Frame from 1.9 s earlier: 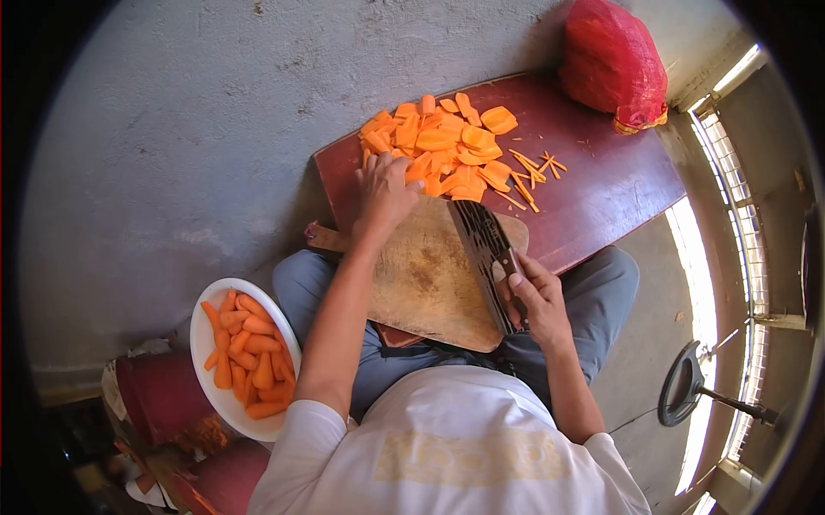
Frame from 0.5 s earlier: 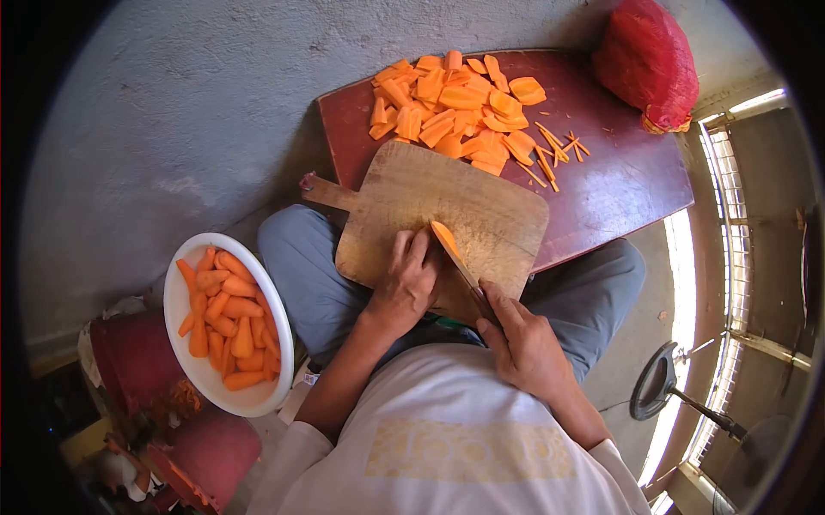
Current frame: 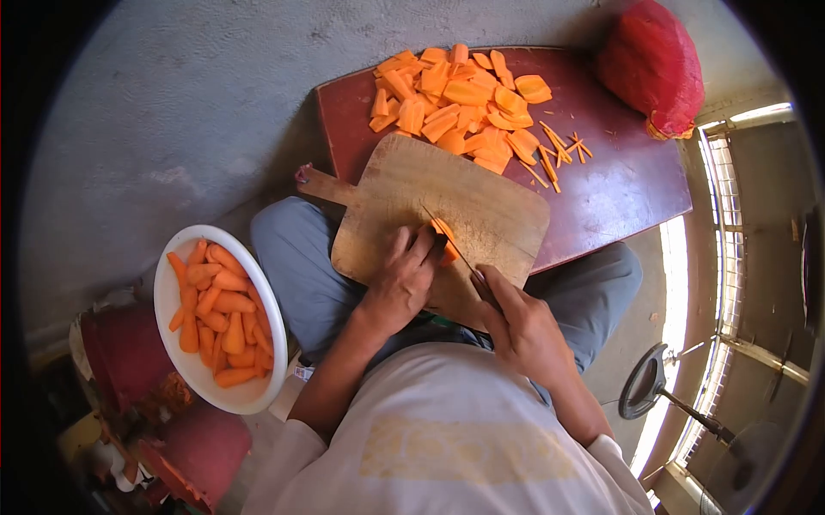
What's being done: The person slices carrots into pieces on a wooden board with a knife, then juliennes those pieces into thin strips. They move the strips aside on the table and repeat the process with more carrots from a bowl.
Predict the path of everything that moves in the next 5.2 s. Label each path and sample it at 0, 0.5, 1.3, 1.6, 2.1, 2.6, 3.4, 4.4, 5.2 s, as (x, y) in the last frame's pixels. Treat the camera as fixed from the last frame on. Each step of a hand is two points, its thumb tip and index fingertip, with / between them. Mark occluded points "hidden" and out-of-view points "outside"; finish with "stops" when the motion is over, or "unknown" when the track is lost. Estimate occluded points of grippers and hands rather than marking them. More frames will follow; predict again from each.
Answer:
cleaver knife with wooden handle: (459, 254) (444, 240) (447, 254) (441, 247) (443, 252) (430, 239) (426, 244) (430, 258) (436, 274)
left hand: (430, 268)/(447, 245) (427, 267)/(442, 247) (425, 270)/(436, 250) (424, 269)/(434, 253) (422, 271)/(436, 253) (416, 272)/(433, 251) (415, 269)/(420, 249) (415, 274)/(417, 259) (394, 239)/(393, 232)
right hand: (479, 310)/(483, 267) (466, 294)/(467, 255) (469, 306)/(470, 267) (462, 294)/(461, 255) (465, 303)/(464, 265) (455, 289)/(456, 250) (448, 294)/(446, 256) (451, 308)/(453, 267) (469, 305)/(463, 278)

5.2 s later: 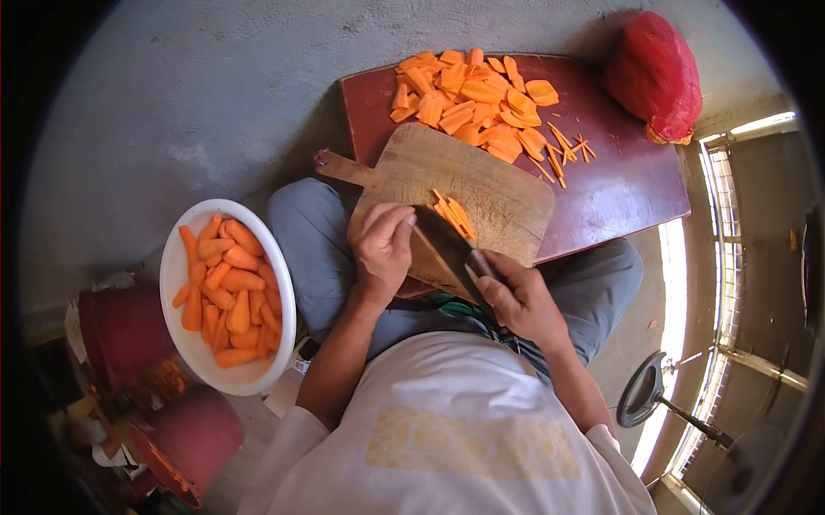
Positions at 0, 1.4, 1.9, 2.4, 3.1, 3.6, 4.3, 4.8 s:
cleaver knife with wooden handle: (451, 251) (528, 169) (528, 169) (528, 169) (526, 164) (557, 156) (498, 236) (486, 206)
carrot slices cut into strips: (454, 216) (534, 149) stops
carrot slices cut into strips: (482, 91) (482, 91) (482, 91) (482, 91) (484, 86) (484, 163) (461, 208) (465, 207)
left hand: (412, 217)/(412, 211) (392, 224)/(488, 239) (437, 251)/(501, 262) (448, 335)/(489, 320) (490, 105)/(486, 85) (474, 177)/(484, 154) (457, 247)/(467, 225) (457, 245)/(475, 220)
right hand: (482, 280)/(476, 257) (471, 250)/(461, 236) (481, 257)/(472, 247) (474, 303)/(469, 300) (523, 217)/(529, 180) (564, 208)/(573, 178) (512, 308)/(519, 255) (501, 271)/(506, 220)

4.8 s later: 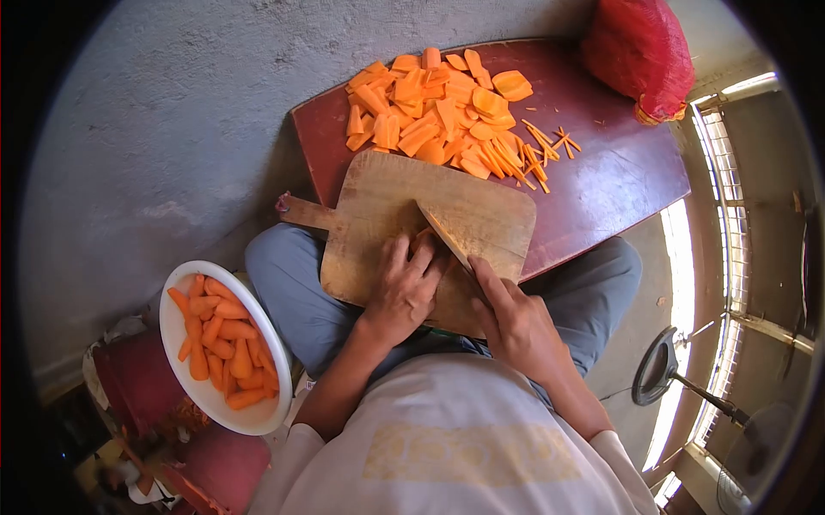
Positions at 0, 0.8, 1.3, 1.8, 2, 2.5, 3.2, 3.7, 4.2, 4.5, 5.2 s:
cleaver knife with wooden handle: (452, 245) (448, 255) (436, 249) (443, 264) (433, 249) (438, 262) (432, 260) (440, 274) (420, 255) (431, 266) (423, 268)
left hand: (433, 281)/(448, 251) (434, 281)/(441, 255) (432, 284)/(437, 258) (428, 282)/(433, 261) (428, 284)/(432, 261) (426, 285)/(432, 260) (422, 284)/(426, 269) (420, 285)/(427, 266) (418, 284)/(422, 272) stops
right hand: (478, 310)/(477, 257) (485, 324)/(477, 271) (474, 316)/(463, 266) (478, 331)/(471, 277) (469, 316)/(459, 265) (473, 325)/(466, 274) (464, 320)/(458, 271) (473, 335)/(464, 286) (455, 316)/(447, 267) (463, 326)/(458, 276) (456, 322)/(448, 274)

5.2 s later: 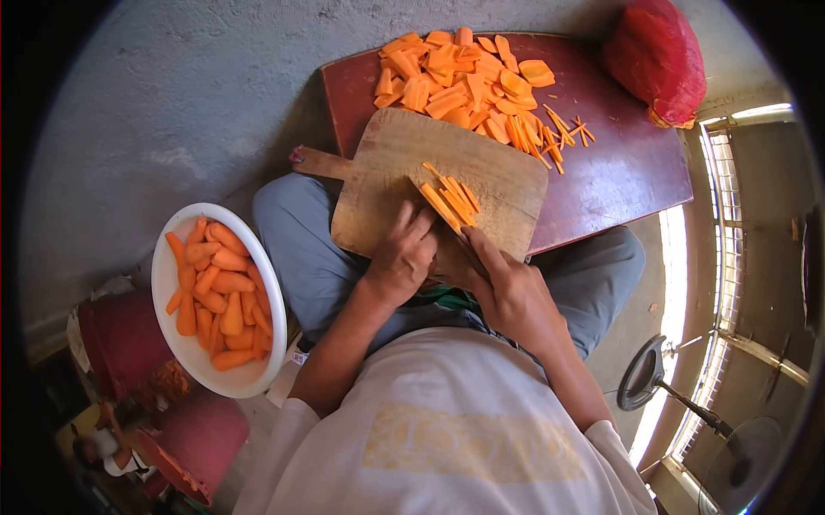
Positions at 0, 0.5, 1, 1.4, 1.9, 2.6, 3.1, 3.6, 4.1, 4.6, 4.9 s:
cleaver knife with wooden handle: (446, 219) (443, 222) (460, 236) (444, 226) (455, 244) (576, 136) (568, 190) (564, 200) (559, 208) (486, 221) (479, 232)
carrot slices cut into strips: (450, 203) (450, 204) (451, 203) (448, 205) (555, 132) stops
carrot slices cut into strips: (514, 84) (514, 84) (514, 84) (514, 84) (514, 84) (514, 84) (521, 75) (519, 78) (491, 131) (447, 214) (453, 209)
left hand: (433, 241)/(436, 230) (428, 244)/(439, 224) (425, 244)/(435, 225) (426, 247)/(429, 233) (408, 199)/(406, 191) (468, 173)/(467, 158) (514, 87)/(505, 84) (536, 91)/(522, 81) (484, 143)/(474, 133) (448, 231)/(447, 197) (445, 231)/(453, 200)
right hand: (472, 279)/(470, 227) (473, 279)/(470, 227) (486, 292)/(484, 240) (471, 285)/(470, 235) (483, 291)/(483, 242) (588, 171)/(593, 151) (581, 220)/(580, 193) (576, 228)/(573, 203) (569, 243)/(568, 214) (505, 264)/(504, 224) (498, 283)/(502, 241)

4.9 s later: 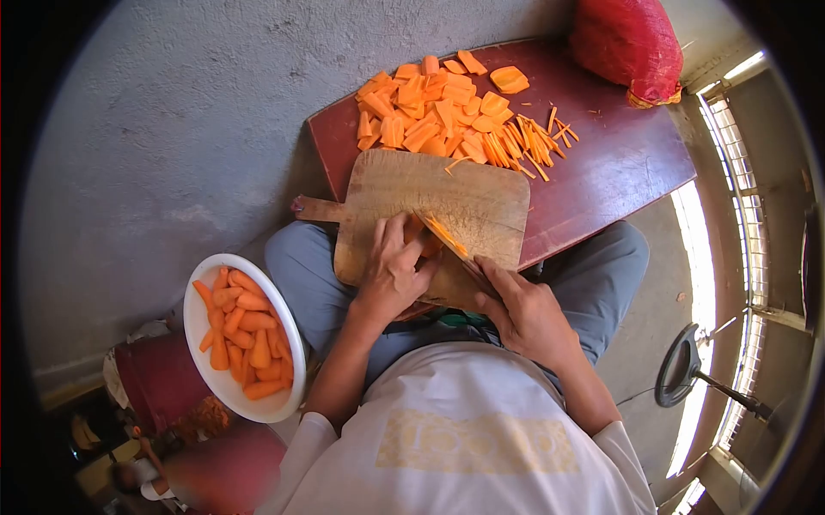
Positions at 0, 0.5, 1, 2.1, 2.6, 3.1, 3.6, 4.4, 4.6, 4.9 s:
cleaver knife with wooden handle: (458, 255) (433, 236) (455, 257) (442, 257) (417, 238) (439, 257) (414, 239) (424, 250) (412, 237) (411, 241)
carrot slices cut into strips: (436, 236) (426, 221) (425, 225) (426, 228) (423, 225) (430, 230) (425, 226) stops
left hand: (433, 257)/(434, 228) (428, 257)/(428, 238) (431, 256)/(433, 234) (432, 260)/(431, 242) (427, 262)/(429, 245) (418, 263)/(426, 245) (415, 265)/(424, 247) (408, 264)/(413, 249) stops
right hand: (481, 301)/(481, 260) (456, 286)/(456, 242) (480, 307)/(480, 264) (467, 305)/(466, 268) (449, 290)/(445, 250) (464, 302)/(460, 261) (446, 288)/(441, 249) (449, 292)/(444, 251) (441, 281)/(437, 246) (440, 285)/(435, 250)

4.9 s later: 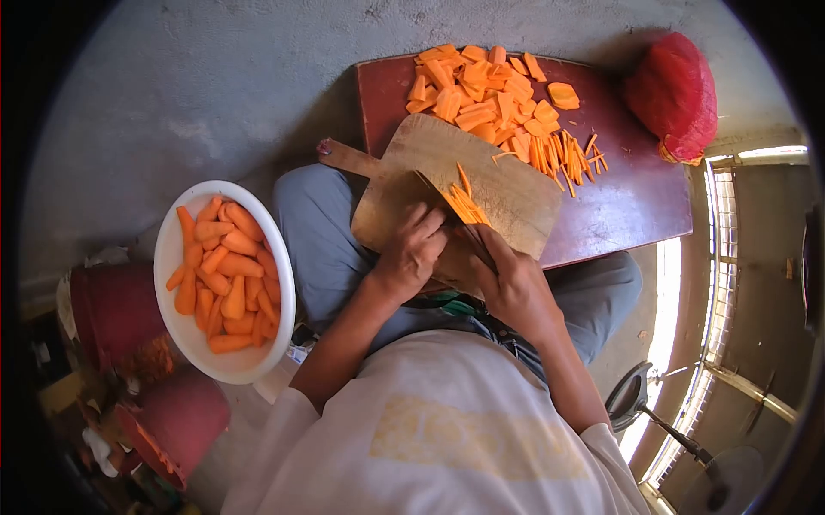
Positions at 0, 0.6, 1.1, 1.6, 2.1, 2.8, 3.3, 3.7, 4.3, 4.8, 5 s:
cleaver knife with wooden handle: (458, 218) (469, 239) (464, 231) (468, 241) (466, 243) (455, 245) (475, 232) (584, 173) (587, 187) (577, 216) (578, 218)
carrot slices cut into strips: (465, 205) (470, 213) (470, 209) (470, 213) (466, 212) (461, 210) (469, 202) (562, 157) stops
left hand: (442, 243)/(448, 229) (440, 244)/(442, 235) (436, 242)/(441, 232) (430, 240)/(439, 229) (428, 242)/(437, 231) (423, 234)/(436, 219) (416, 208)/(415, 189) (435, 217)/(436, 199) (525, 155)/(535, 148) (554, 169)/(561, 128) (554, 139)/(555, 113)
right hand: (477, 268)/(479, 233) (485, 281)/(485, 243) (483, 279)/(488, 243) (491, 287)/(491, 251) (486, 284)/(487, 250) (475, 294)/(481, 256) (500, 270)/(497, 241) (596, 193)/(592, 181) (586, 229)/(599, 204) (571, 257)/(579, 222) (576, 264)/(587, 234)

